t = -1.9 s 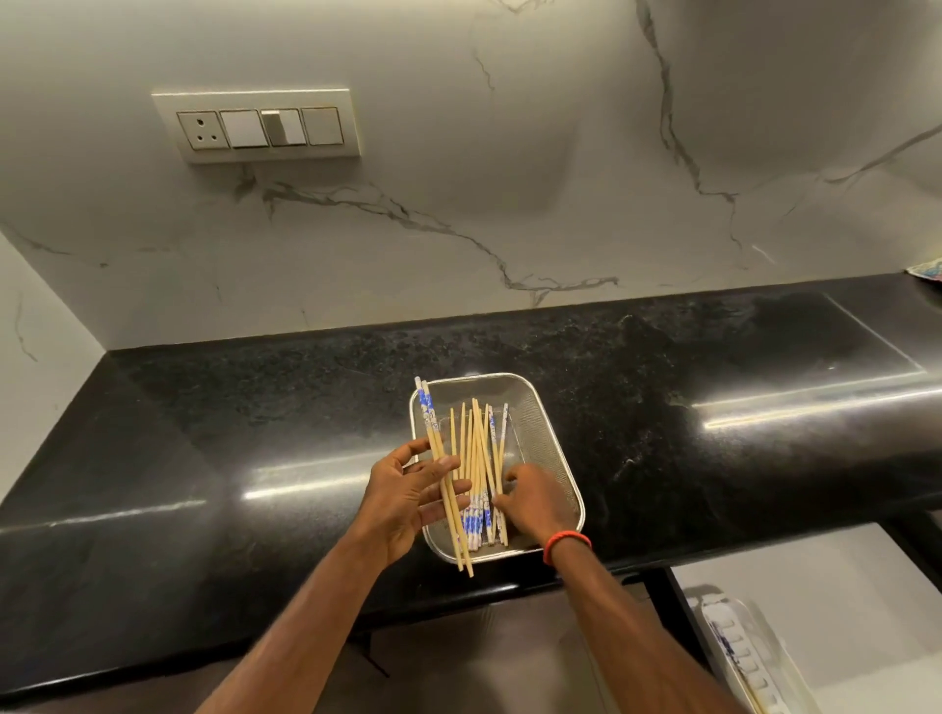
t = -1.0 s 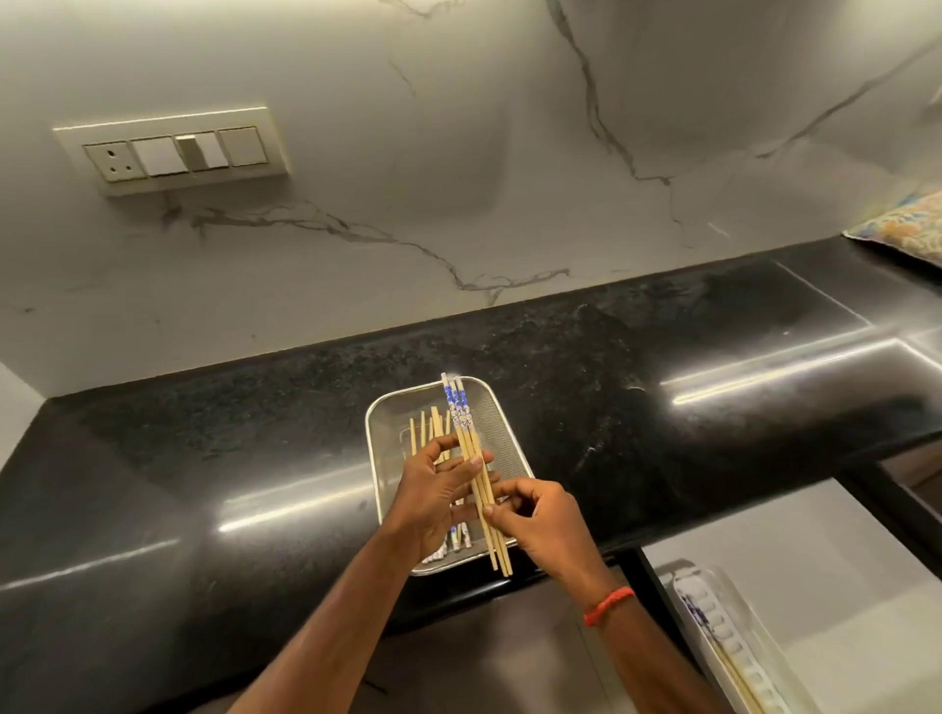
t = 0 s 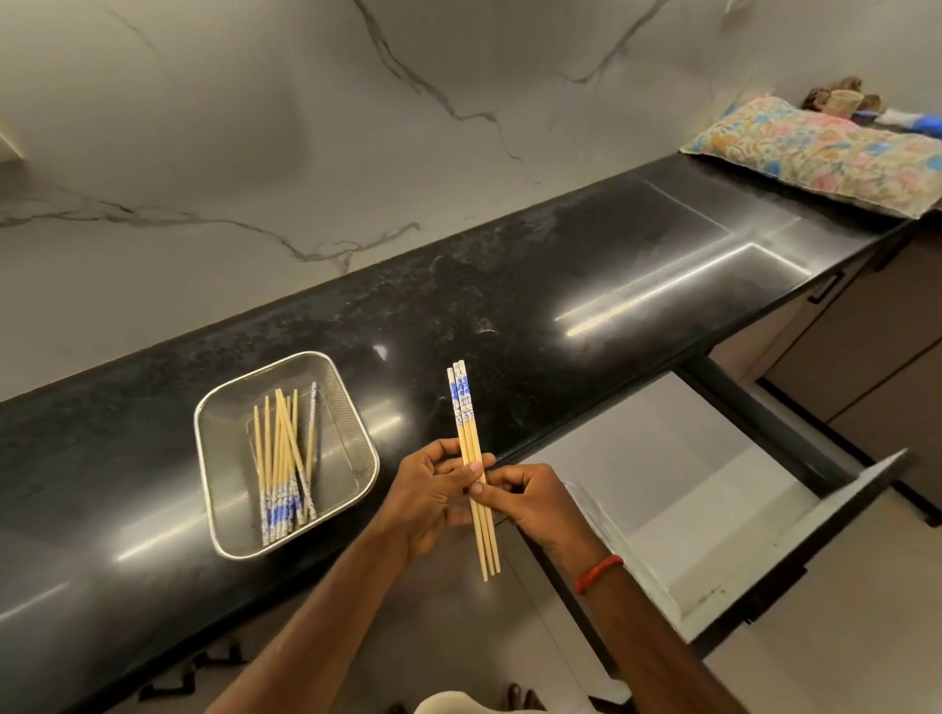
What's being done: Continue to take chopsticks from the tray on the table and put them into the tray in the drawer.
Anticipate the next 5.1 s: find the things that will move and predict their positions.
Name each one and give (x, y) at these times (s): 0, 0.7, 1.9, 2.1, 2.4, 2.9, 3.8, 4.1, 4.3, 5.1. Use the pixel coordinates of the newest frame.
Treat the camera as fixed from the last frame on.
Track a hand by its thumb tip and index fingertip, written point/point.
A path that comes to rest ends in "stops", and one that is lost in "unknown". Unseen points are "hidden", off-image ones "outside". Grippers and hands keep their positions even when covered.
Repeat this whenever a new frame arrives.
bunch of wooden chopsticks with blue-white ends: (474, 470) (557, 489) (598, 526) (594, 534) (590, 543) hidden hidden hidden hidden hidden
left hand: (478, 467)/(475, 449) (561, 464)/(568, 469) (541, 489)/(547, 495) (529, 491)/(536, 497) (520, 497)/(527, 503) (507, 499)/(515, 505) (495, 505)/(506, 511) (488, 503)/(497, 508) (478, 491)/(485, 493) (217, 458)/(240, 454)
right hand: (470, 486)/(469, 480) (563, 511)/(558, 505) (614, 543)/(614, 545) (612, 547)/(612, 548) (606, 559)/(607, 556) (593, 565)/(597, 556) (602, 580)/(601, 569) (589, 559)/(589, 554) (543, 509)/(552, 512) (288, 457)/(312, 450)

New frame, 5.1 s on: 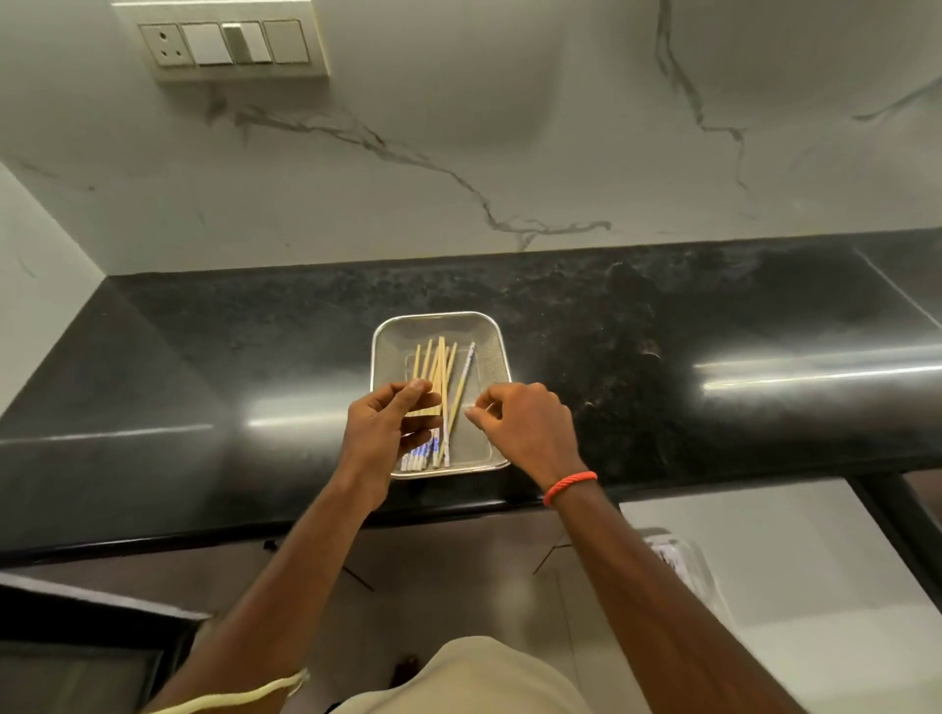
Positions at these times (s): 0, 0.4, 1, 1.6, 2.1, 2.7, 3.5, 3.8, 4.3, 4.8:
bunch of wooden chopsticks with blue-white ends: hidden hidden hidden (434, 367) (391, 420) (354, 407) (357, 404) (367, 393) (427, 398) (491, 417)
left hand: (413, 382)/(428, 386) (374, 374)/(389, 379) (375, 373)/(390, 382) (378, 361)/(403, 384) (404, 386)/(419, 392) (368, 360)/(396, 386) (368, 365)/(379, 389) (369, 357)/(391, 375) (425, 364)/(449, 367) (500, 393)/(523, 398)
right hand: (463, 405)/(479, 407) (425, 426)/(444, 415) (428, 435)/(443, 413) (454, 407)/(459, 395) (430, 367)/(421, 341) (421, 371)/(414, 357) (441, 410)/(453, 379) (439, 387)/(445, 368) (426, 398)/(429, 390) (487, 425)/(500, 417)

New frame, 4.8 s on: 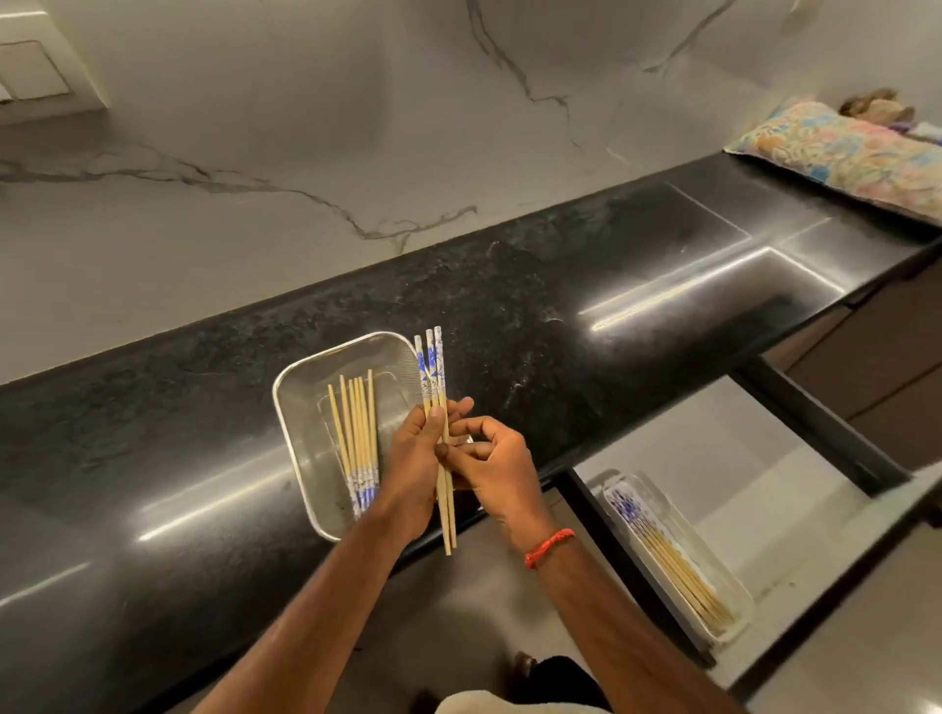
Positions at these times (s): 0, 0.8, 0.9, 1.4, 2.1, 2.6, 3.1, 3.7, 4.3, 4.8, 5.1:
bunch of wooden chopsticks with blue-white ends: (440, 439) (642, 490) (657, 493) (674, 528) hidden hidden hidden hidden hidden hidden hidden
left hand: (440, 410)/(464, 407) (643, 462)/(650, 466) (659, 467)/(664, 472) (622, 486)/(626, 490) (614, 507)/(616, 516) (617, 512)/(618, 520) (610, 512)/(613, 520) (594, 491)/(600, 499) (496, 455)/(505, 458) (324, 442)/(341, 443) (275, 451)/(293, 451)
right hand: (440, 449)/(449, 435) (643, 503)/(637, 487) (654, 507)/(647, 496) (691, 536)/(684, 535) (679, 541)/(670, 525) (699, 556)/(684, 553) (697, 567)/(686, 561) (673, 544)/(681, 538) (572, 455)/(592, 457) (377, 458)/(401, 453) (342, 492)/(369, 461)

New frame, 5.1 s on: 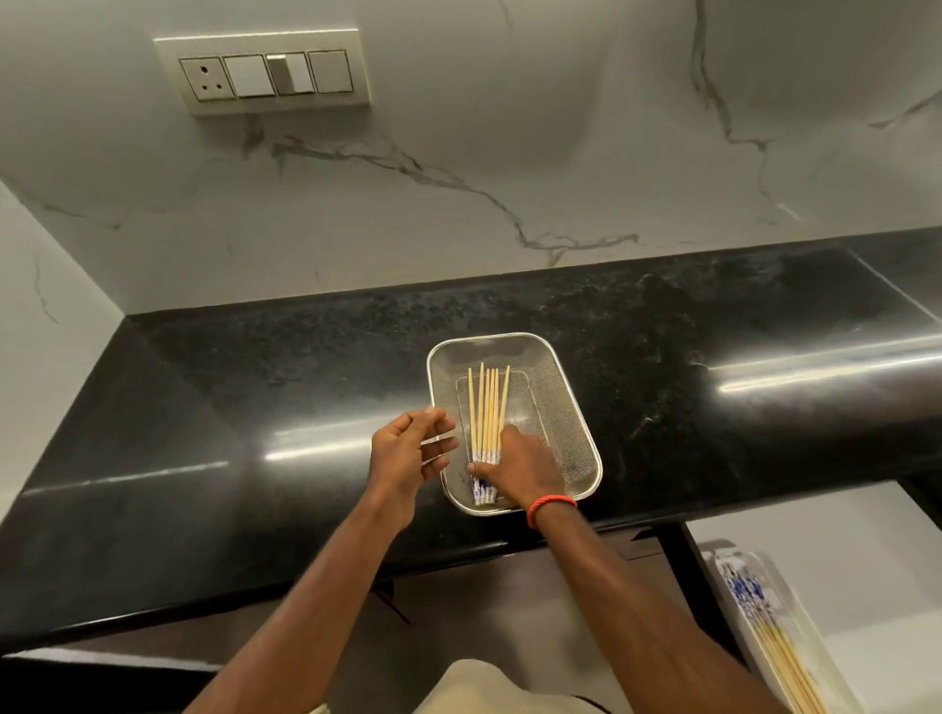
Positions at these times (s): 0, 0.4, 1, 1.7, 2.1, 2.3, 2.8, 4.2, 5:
bunch of wooden chopsticks with blue-white ends: hidden hidden (512, 413) (474, 447) (431, 436) (431, 440) (457, 439) (499, 439) (596, 480)
left hand: (433, 411)/(446, 415) (437, 415)/(448, 420) (457, 407)/(470, 417) (476, 417)/(483, 417) (435, 408)/(450, 405) (433, 408)/(457, 425) (460, 411)/(484, 420) (497, 419)/(513, 422) (603, 471)/(615, 478)
right hand: (469, 466)/(496, 447) (496, 460)/(500, 451) (517, 438)/(515, 446) (496, 418)/(500, 392) (498, 453)/(509, 431) (503, 433)/(502, 424) (472, 400)/(456, 386) (513, 400)/(501, 392) (605, 436)/(626, 417)

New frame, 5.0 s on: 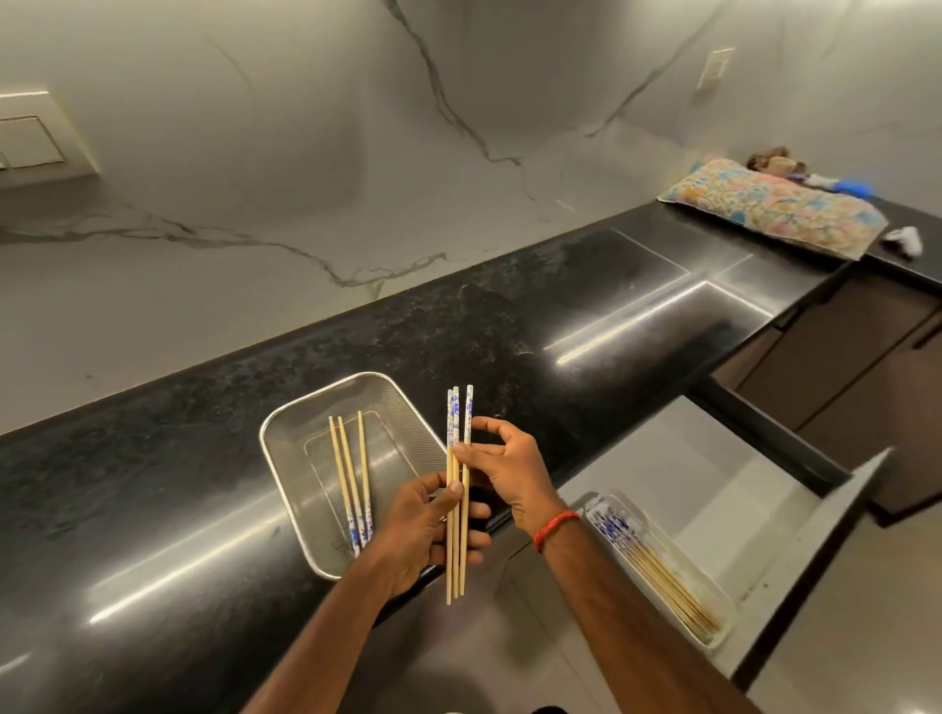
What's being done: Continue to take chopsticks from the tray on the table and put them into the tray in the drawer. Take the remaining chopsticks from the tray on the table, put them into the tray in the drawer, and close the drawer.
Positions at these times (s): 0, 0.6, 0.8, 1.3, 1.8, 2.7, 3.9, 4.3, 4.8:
bunch of wooden chopsticks with blue-white ends: (458, 493) (544, 507) (576, 509) (643, 504) (669, 500) (650, 555) hidden hidden hidden
left hand: (460, 483)/(473, 484) (552, 498)/(559, 498) (584, 505)/(591, 504) (653, 537)/(651, 538) (652, 535)/(645, 531) (597, 537)/(599, 546) (590, 539)/(591, 546) (548, 510)/(549, 516) (407, 480)/(411, 481)
right hand: (453, 450)/(467, 425) (541, 463)/(545, 447) (574, 470)/(573, 459) (642, 485)/(633, 476) (664, 499)/(656, 488) (637, 561)/(640, 568) (635, 545)/(640, 541) (579, 479)/(584, 479) (423, 458)/(428, 454)

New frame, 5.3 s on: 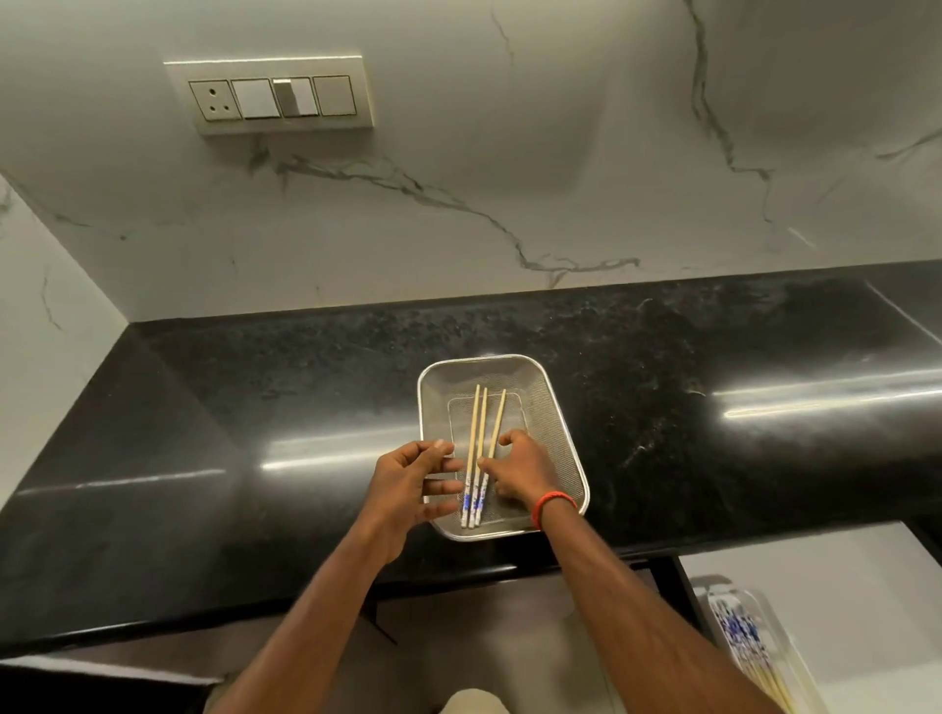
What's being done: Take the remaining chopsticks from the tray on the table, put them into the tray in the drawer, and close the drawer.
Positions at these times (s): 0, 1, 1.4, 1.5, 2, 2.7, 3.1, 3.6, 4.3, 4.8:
bunch of wooden chopsticks with blue-white ends: (480, 455) (480, 423) (443, 461) (440, 460) (436, 457) (445, 449) (438, 454) (419, 463) (476, 463) (539, 480)
left hand: (443, 447)/(452, 451) (414, 439)/(434, 458) (447, 453)/(456, 459) (447, 457)/(455, 457) (443, 454)/(450, 454) (441, 447)/(459, 452) (442, 455)/(451, 452) (424, 465)/(431, 458) (480, 463)/(489, 459) (540, 484)/(549, 480)
right hand: (478, 460)/(495, 443) (476, 444)/(478, 433) (457, 433)/(446, 415) (465, 428)/(467, 408) (471, 459)/(489, 431) (461, 431)/(446, 411) (464, 430)/(464, 407) (465, 459)/(481, 434) (483, 445)/(483, 435) (542, 462)/(563, 433)

